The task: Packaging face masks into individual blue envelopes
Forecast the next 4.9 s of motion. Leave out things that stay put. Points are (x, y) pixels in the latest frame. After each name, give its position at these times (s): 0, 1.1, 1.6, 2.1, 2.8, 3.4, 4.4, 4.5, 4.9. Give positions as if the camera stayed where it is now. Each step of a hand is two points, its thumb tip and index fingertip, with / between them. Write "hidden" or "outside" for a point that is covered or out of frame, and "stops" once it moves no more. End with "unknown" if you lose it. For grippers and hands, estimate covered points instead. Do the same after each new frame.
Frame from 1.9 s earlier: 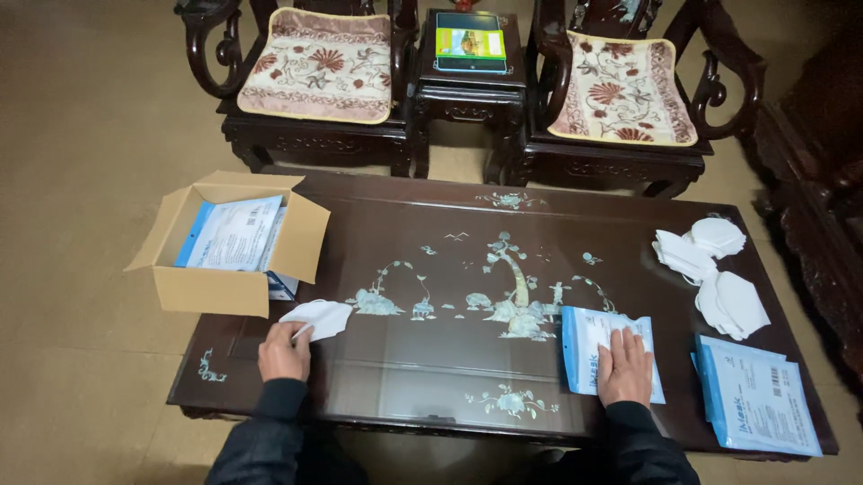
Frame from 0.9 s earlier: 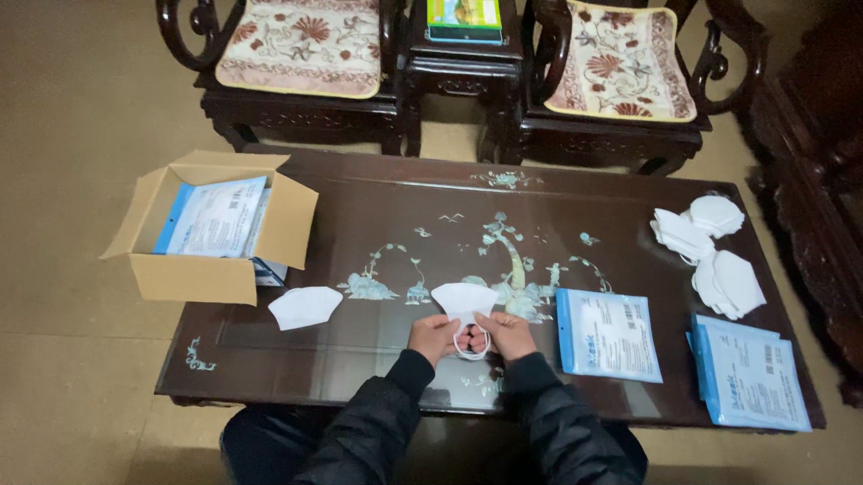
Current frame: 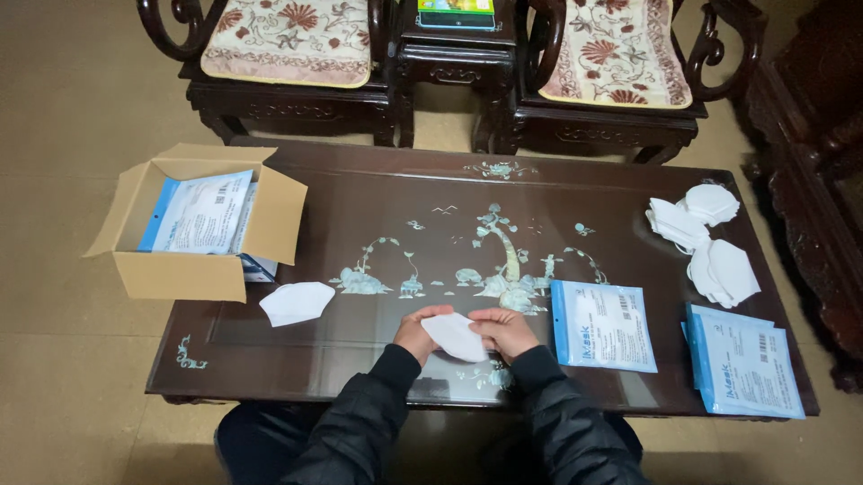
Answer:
blue and white mask envelope: (603, 326) (603, 324) (506, 322) (498, 325) (497, 320) (496, 322) (608, 330) stops
left hand: (448, 322)/(449, 310) (451, 308)/(448, 308) (467, 323)/(462, 324) (474, 279)/(475, 299) (489, 317)/(478, 315) (487, 312)/(477, 317) (420, 313)/(420, 307) (388, 303)/(388, 297) (291, 314)/(270, 287)
right hand: (468, 326)/(470, 316) (572, 324)/(577, 325) (485, 326)/(490, 329) (503, 317)/(517, 289) (490, 324)/(501, 293) (484, 324)/(496, 293) (597, 326)/(607, 305) stops

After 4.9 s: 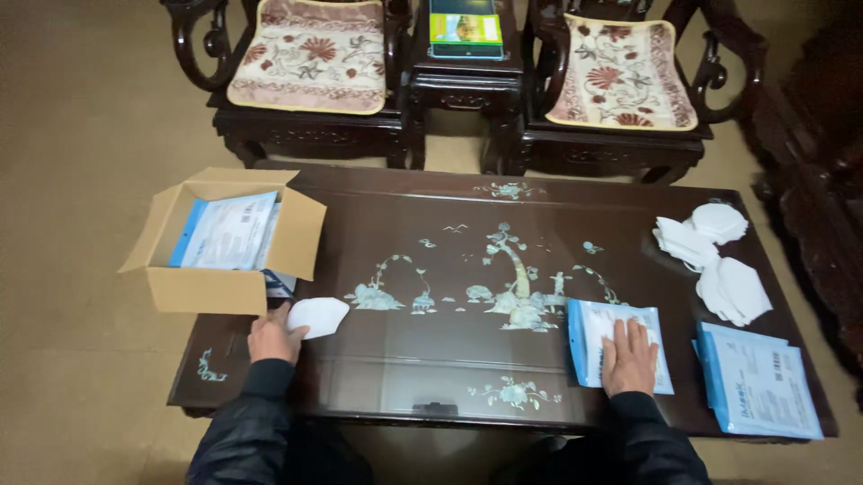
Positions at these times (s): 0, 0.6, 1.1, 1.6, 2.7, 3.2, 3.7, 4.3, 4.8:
white folded face mask: (318, 317) (431, 331) (486, 337) (489, 334) (469, 344) (465, 330) (470, 338) (466, 343) hidden
blue and white mask envelope: (619, 346) (619, 346) (619, 346) (619, 346) (619, 346) (619, 346) (606, 344) (504, 341) (499, 340)
left hand: (307, 328)/(287, 302) (414, 344)/(409, 332) (467, 328)/(457, 339) (464, 327)/(461, 336) (454, 338)/(462, 319) (468, 318)/(462, 317) (469, 323)/(467, 324) (473, 339)/(469, 337) (473, 288)/(476, 306)
right hand: (607, 341)/(619, 320) (606, 341)/(618, 322) (601, 345)/(625, 323) (549, 312)/(518, 320) (483, 335)/(482, 328) (558, 320)/(571, 312) (583, 343)/(587, 347) (479, 347)/(487, 354) (504, 336)/(520, 306)

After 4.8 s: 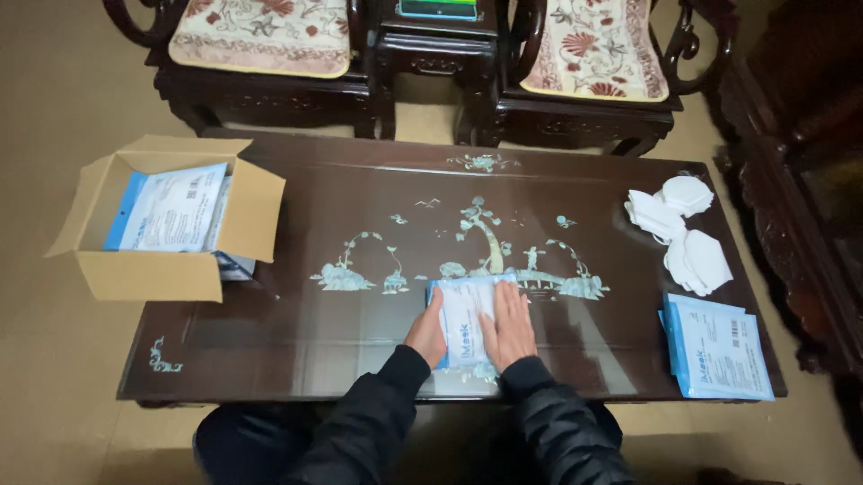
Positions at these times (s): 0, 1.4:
left hand: (450, 268)/(453, 286) (456, 310)/(441, 303)

